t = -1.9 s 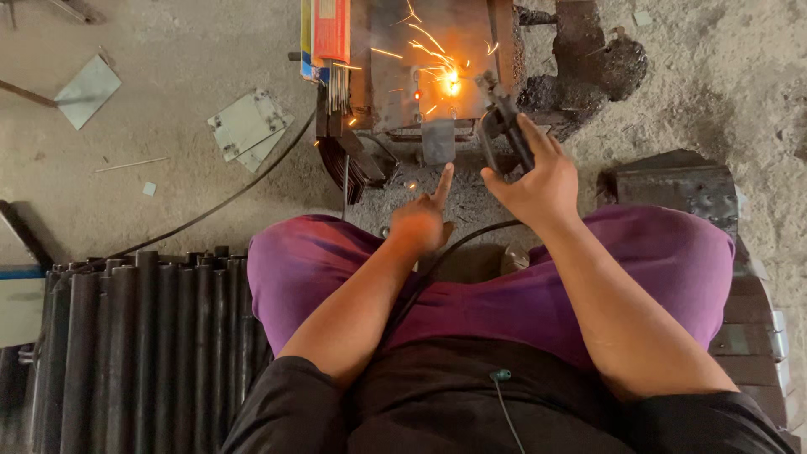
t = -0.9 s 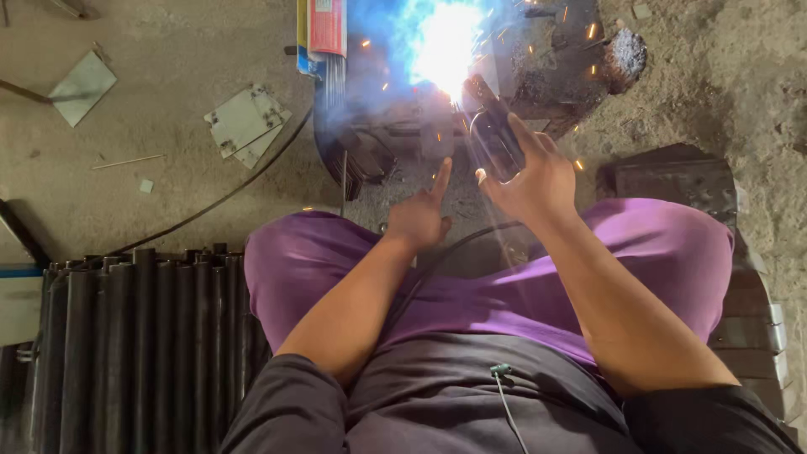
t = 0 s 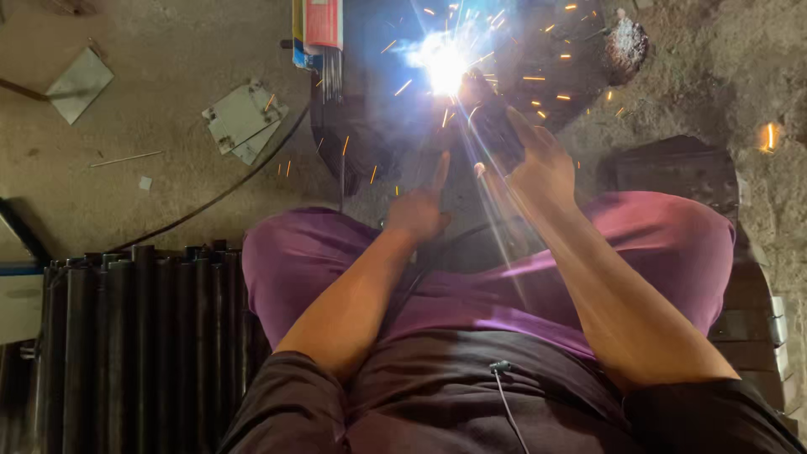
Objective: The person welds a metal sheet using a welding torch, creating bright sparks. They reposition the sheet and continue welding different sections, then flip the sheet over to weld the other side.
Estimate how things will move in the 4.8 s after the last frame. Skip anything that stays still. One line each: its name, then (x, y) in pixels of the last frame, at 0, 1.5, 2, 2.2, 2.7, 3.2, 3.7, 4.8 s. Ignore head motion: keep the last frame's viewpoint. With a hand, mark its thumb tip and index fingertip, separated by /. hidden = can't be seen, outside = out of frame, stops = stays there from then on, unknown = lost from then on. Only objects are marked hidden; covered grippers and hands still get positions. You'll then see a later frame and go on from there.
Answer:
black welding electrode holder with cable: (493, 122) (572, 82) (585, 72) (540, 80) (512, 95) (506, 96) (508, 96) (502, 97)
curved metal sheet with welded bracket: (428, 45) (428, 45) (425, 61) (432, 70) (450, 72) (458, 72) (465, 64) (464, 63)
left hand: (443, 217)/(441, 151) (428, 163)/(437, 170) (397, 160)/(430, 168) (362, 152)/(387, 169) (349, 118)/(364, 145) (354, 157)/(359, 150) (358, 147)/(366, 153) (354, 142)/(363, 143)
right hand: (481, 167)/(512, 107) (569, 96)/(569, 81) (607, 88)/(577, 88) (541, 120)/(550, 88) (504, 133)/(530, 93) (495, 128)/(519, 89) (497, 124)/(512, 88) (494, 129)/(522, 83)

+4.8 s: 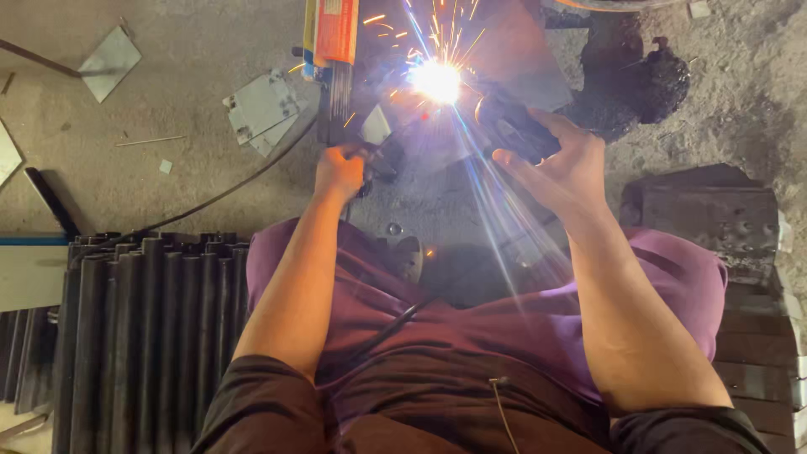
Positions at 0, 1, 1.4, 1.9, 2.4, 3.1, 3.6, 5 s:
black welding electrode holder with cable: (512, 124) (516, 129) (518, 131) (509, 131) (508, 136) (712, 145) (759, 325) hidden
curved metal sheet with welded bracket: (477, 86) (481, 91) (480, 93) (479, 96) (479, 94) (475, 98) (475, 98) (525, 124)
left hand: (365, 150)/(374, 152) (366, 154)/(373, 156) (359, 160)/(353, 155) (366, 153)/(373, 153) (365, 154)/(371, 152) (414, 201)/(406, 201) (455, 302)/(460, 282) outside/(456, 48)
right hand: (500, 156)/(535, 110) (502, 158)/(528, 112) (497, 161)/(517, 112) (500, 170)/(532, 119) (498, 168)/(529, 118) (777, 163)/(694, 155) (777, 324)/(730, 306) (703, 206)/(635, 196)

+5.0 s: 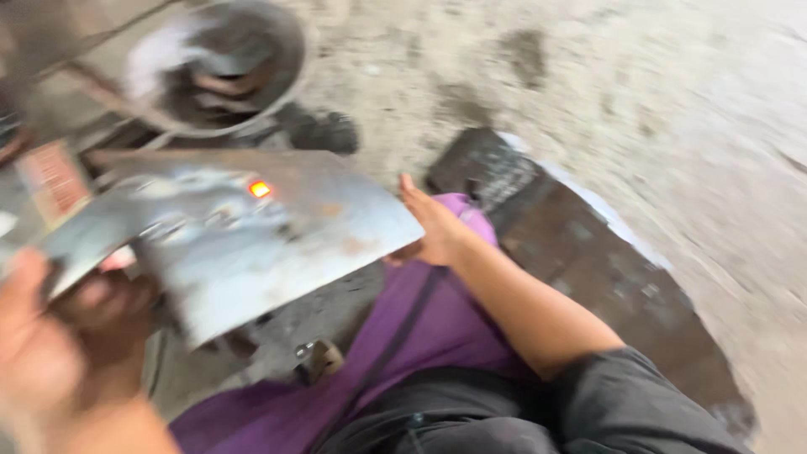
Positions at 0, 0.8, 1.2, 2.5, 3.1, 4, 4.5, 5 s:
curved metal sheet with welded bracket: (265, 233) (522, 148) (497, 174) (476, 139) stops
curved blue-grey metal sheet: hidden hidden hidden hidden (237, 356) (101, 372) (209, 199) (231, 207)
left hand: (43, 265)/(89, 277) (127, 275)/(183, 275) (114, 309)/(166, 304) (215, 388)/(228, 396) (263, 353)/(258, 365) (128, 418)/(136, 418) (202, 274)/(204, 238) (266, 267)/(261, 240)
right hand: (400, 188)/(372, 211) (525, 146)/(514, 155) (489, 177)/(475, 176) (434, 126)/(430, 125) (390, 135)/(388, 134) (352, 182)/(346, 176) (329, 96)/(328, 91) (255, 93)/(256, 76)

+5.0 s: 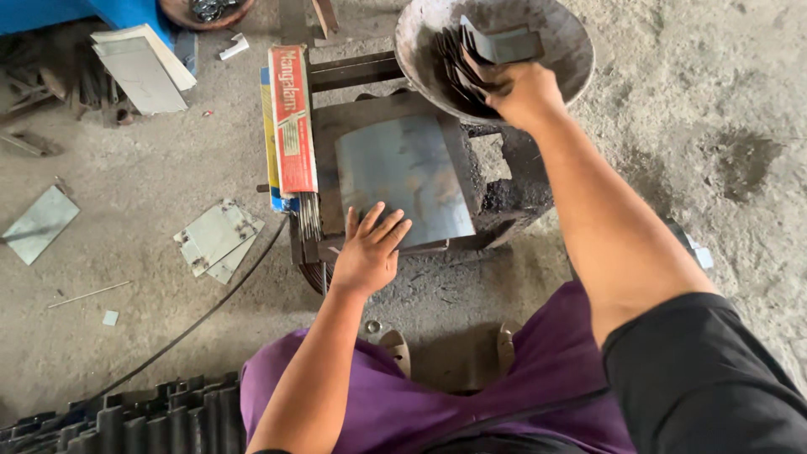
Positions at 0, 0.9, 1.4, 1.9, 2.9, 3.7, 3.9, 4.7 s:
black welding electrode holder with cable: hidden hidden hidden hidden (604, 149) (508, 187) (502, 194) (486, 199)
bent metal strip bracket: hidden (429, 234) (416, 218) (412, 217) (417, 221) stops
left hand: (394, 248)/(407, 224) (450, 249)/(450, 242) (419, 240)/(419, 236) (412, 235)/(412, 230) (416, 236)/(414, 230) (417, 236)/(415, 230) (417, 236)/(414, 229) (417, 238)/(418, 235)
right hand: (491, 99)/(500, 84) (459, 267)/(469, 216) (670, 263)/(699, 242) (685, 271)/(671, 278) (651, 164)/(601, 152) (506, 223)/(523, 182) (497, 227)/(512, 189) (476, 230)/(502, 200)

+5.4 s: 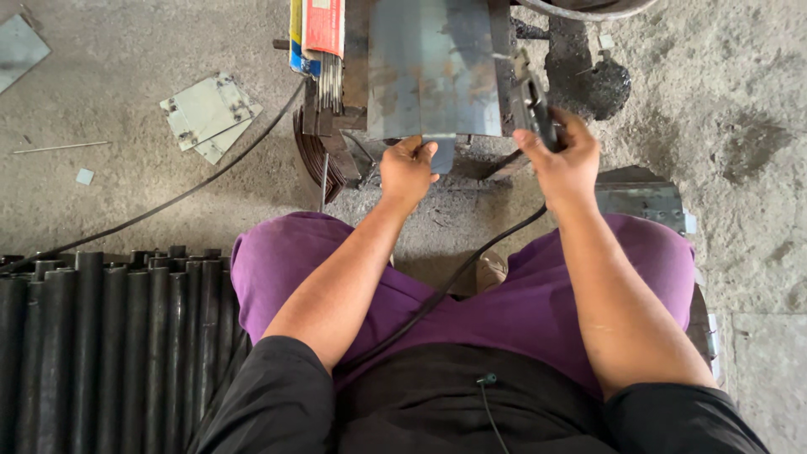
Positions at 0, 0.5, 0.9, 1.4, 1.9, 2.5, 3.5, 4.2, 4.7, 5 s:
black welding electrode holder with cable: (532, 107) (496, 121) (497, 128) hidden hidden (493, 134) (489, 135) (585, 101) (638, 140) (630, 146)
right hand: (516, 135)/(540, 118) (475, 158)/(516, 120) (477, 163)/(517, 122) (473, 164)/(512, 122) (472, 169)/(509, 125) (472, 165)/(509, 121) (469, 169)/(510, 123) (622, 103)/(572, 103) (608, 189)/(613, 136) (604, 187)/(609, 140)

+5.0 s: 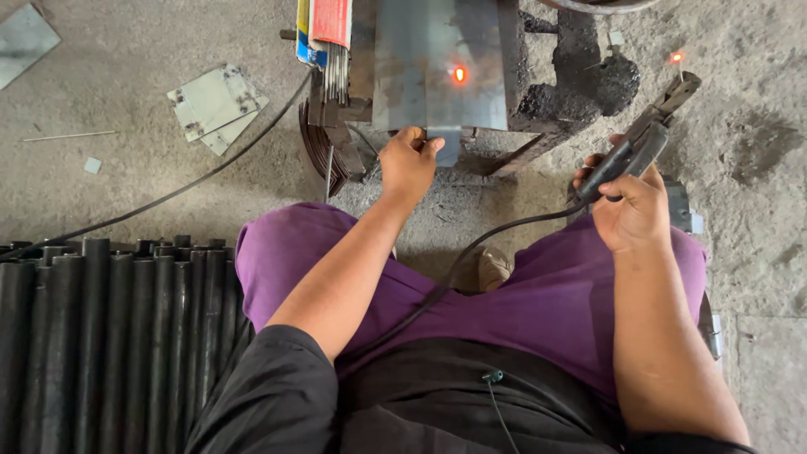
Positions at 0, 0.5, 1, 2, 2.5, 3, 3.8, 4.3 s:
black welding electrode holder with cable: (637, 145) (622, 148) (622, 171) (627, 169) (623, 174) (576, 211) (596, 185) (566, 225)
long welding rod: hidden hidden hidden (294, 120) (311, 300) (539, 227) (458, 184) (471, 113)
left hand: (440, 141)/(427, 139) (440, 142)/(427, 141) (388, 108)/(377, 121) (267, 197)/(262, 193) (328, 211)/(321, 193) (520, 246)/(524, 227) (487, 195)/(490, 188) (406, 100)/(389, 102)
right hand: (608, 188)/(615, 138) (580, 194)/(611, 137) (612, 181)/(636, 160) (597, 191)/(632, 163) (595, 190)/(612, 161) (551, 225)/(576, 191) (571, 205)/(598, 174) (573, 239)/(563, 206)

